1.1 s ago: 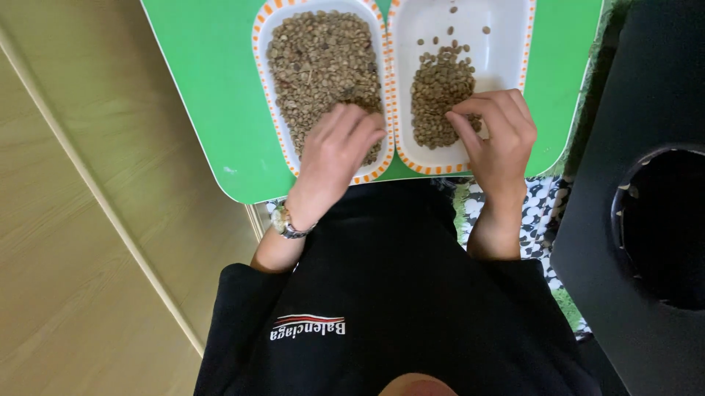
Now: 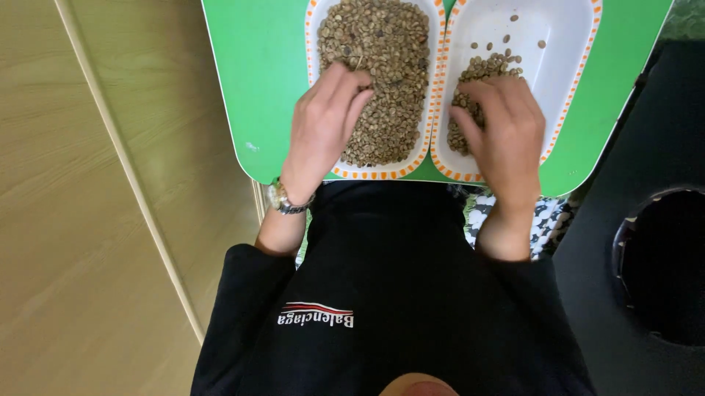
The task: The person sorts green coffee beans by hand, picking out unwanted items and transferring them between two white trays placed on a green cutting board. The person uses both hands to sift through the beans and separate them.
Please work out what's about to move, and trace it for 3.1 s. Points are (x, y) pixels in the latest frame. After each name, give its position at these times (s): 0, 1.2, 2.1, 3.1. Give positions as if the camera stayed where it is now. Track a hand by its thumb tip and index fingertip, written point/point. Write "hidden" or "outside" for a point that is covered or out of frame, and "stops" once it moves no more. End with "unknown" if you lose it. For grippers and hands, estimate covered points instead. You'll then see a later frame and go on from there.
green coffee bean: hidden hidden (414, 80) (525, 101)
green coffee bean: hidden hidden (383, 83) (493, 124)
left hand: (373, 89)/(367, 81) (378, 85)/(381, 57) (383, 87)/(377, 78) (481, 134)/(493, 122)
right hand: (452, 110)/(463, 91) (396, 77)/(392, 61) (415, 84)/(421, 74) (517, 104)/(540, 94)

